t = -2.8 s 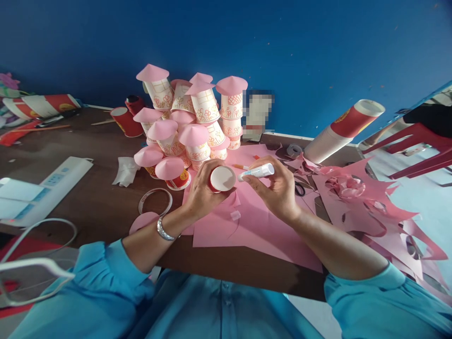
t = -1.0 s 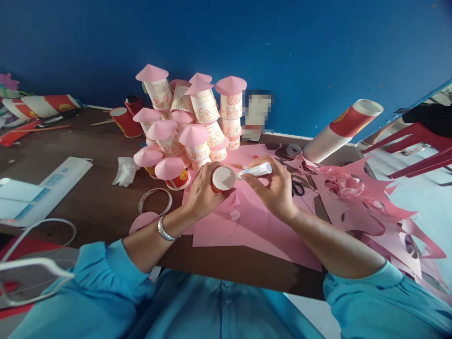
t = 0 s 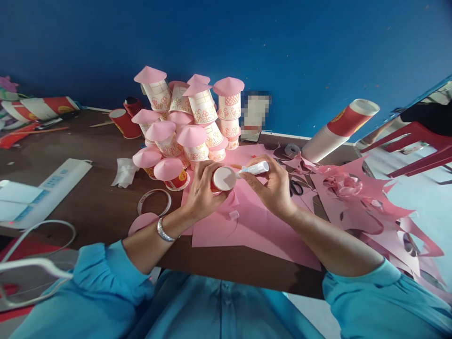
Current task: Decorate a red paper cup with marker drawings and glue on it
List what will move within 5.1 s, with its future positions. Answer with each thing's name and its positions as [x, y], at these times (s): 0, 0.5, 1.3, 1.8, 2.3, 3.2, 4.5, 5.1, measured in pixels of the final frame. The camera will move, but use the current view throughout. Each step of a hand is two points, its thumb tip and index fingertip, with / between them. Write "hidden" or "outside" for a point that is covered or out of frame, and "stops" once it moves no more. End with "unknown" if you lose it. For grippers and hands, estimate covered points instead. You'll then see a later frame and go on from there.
right hand: [239, 170]/[246, 171] [235, 176]/[244, 175] [236, 172]/[246, 173] [238, 168]/[249, 170] [236, 169]/[248, 172] [235, 171]/[246, 172] [240, 167]/[248, 169] [230, 173]/[247, 176]

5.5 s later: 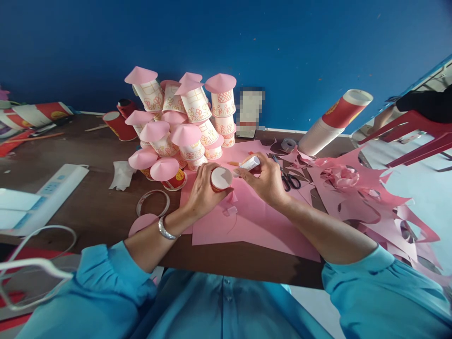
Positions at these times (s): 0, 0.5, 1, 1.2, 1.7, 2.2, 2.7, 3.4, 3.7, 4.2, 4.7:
white glue tube: [249, 164] [249, 163] [249, 161] [245, 168] [247, 165] [244, 168] [247, 157] [244, 157] [240, 139] [240, 149] [245, 148]
left hand: [224, 187]/[220, 171] [228, 189]/[223, 172] [227, 188]/[221, 171] [226, 187]/[220, 170] [226, 186]/[218, 169] [224, 186]/[216, 168] [234, 192]/[217, 159] [237, 163]/[235, 159] [235, 148]/[227, 154] [234, 155]/[228, 157] [236, 166]/[225, 145]
right hand: [228, 166]/[246, 170] [230, 164]/[244, 168] [231, 163]/[245, 167] [227, 170]/[242, 172] [229, 168]/[243, 171] [224, 173]/[243, 174] [251, 154]/[247, 154] [257, 147]/[238, 155] [257, 148]/[248, 141] [255, 144]/[243, 161] [260, 150]/[251, 155]

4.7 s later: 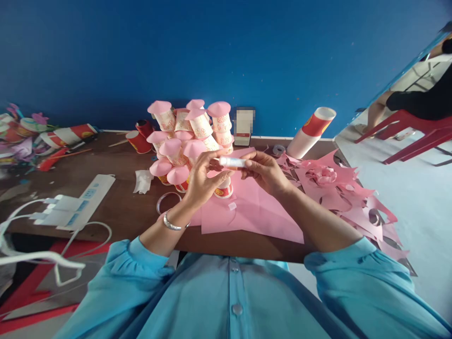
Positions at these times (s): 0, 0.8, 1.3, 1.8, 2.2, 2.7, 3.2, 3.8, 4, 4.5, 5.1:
white glue tube: [233, 163] [249, 153] [240, 160] [245, 153] [249, 173] [252, 166] stops
pink paper cone: [166, 216] [166, 216] [166, 216] [166, 216] [166, 216] [186, 238] [185, 243] [217, 178] [228, 168] [235, 164] [232, 160]
small clear glue cap: [232, 206] [219, 150] [227, 156] [232, 151] [240, 171] [243, 161] stops
left hand: [231, 172]/[224, 157] [215, 152]/[215, 150] [227, 154]/[223, 154] [235, 163]/[225, 137] [198, 203]/[196, 192] [182, 246]/[190, 222] [183, 250]/[192, 237] [225, 198]/[213, 163] [225, 168]/[219, 174] unknown
right hand: [246, 161]/[243, 163] [260, 154]/[253, 153] [248, 166]/[242, 164] [251, 156]/[247, 154] [258, 176]/[255, 173] [254, 174]/[255, 171] [239, 195]/[238, 198] [218, 183]/[226, 194] [225, 179]/[228, 186] [238, 167]/[233, 178] [237, 169]/[234, 181]

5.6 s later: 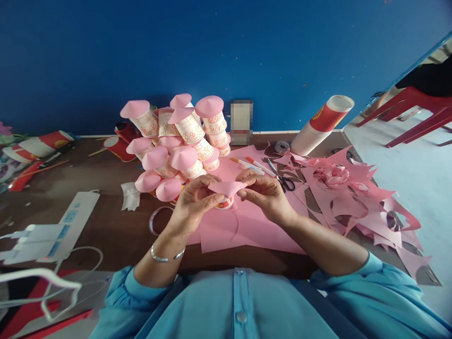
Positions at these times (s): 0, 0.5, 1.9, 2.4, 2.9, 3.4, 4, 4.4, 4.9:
pink paper cone: [227, 188] [226, 202] [230, 198] [230, 197] [229, 194] [232, 206] [220, 198] [220, 214] [219, 203]
left hand: [226, 195]/[218, 193] [218, 203]/[221, 207] [232, 198]/[238, 194] [231, 199]/[236, 195] [233, 200]/[231, 197] [234, 198]/[222, 208] [208, 188]/[202, 194] [210, 194]/[209, 204] [209, 194]/[206, 201]
right hand: [237, 193]/[237, 195] [238, 203]/[229, 206] [234, 187]/[241, 200] [236, 185]/[242, 199] [238, 188]/[239, 195] [232, 200]/[238, 204] [229, 199]/[238, 204] [227, 203]/[240, 209] [228, 201]/[235, 206]

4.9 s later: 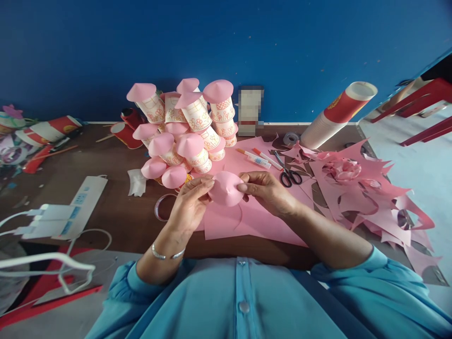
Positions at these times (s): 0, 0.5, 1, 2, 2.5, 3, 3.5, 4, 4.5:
left hand: [216, 180]/[212, 188] [218, 182]/[212, 192] [225, 190]/[227, 193] [229, 194]/[224, 195] [220, 180]/[211, 174] [222, 178]/[212, 174] [221, 176]/[216, 175] [222, 178]/[218, 179] [223, 182]/[216, 176]
right hand: [235, 187]/[241, 195] [241, 178]/[248, 194] [235, 185]/[243, 197] [237, 183]/[245, 196] [234, 172]/[246, 185] [231, 170]/[242, 182] [229, 168]/[242, 181] [230, 169]/[243, 181] [235, 169]/[239, 175]

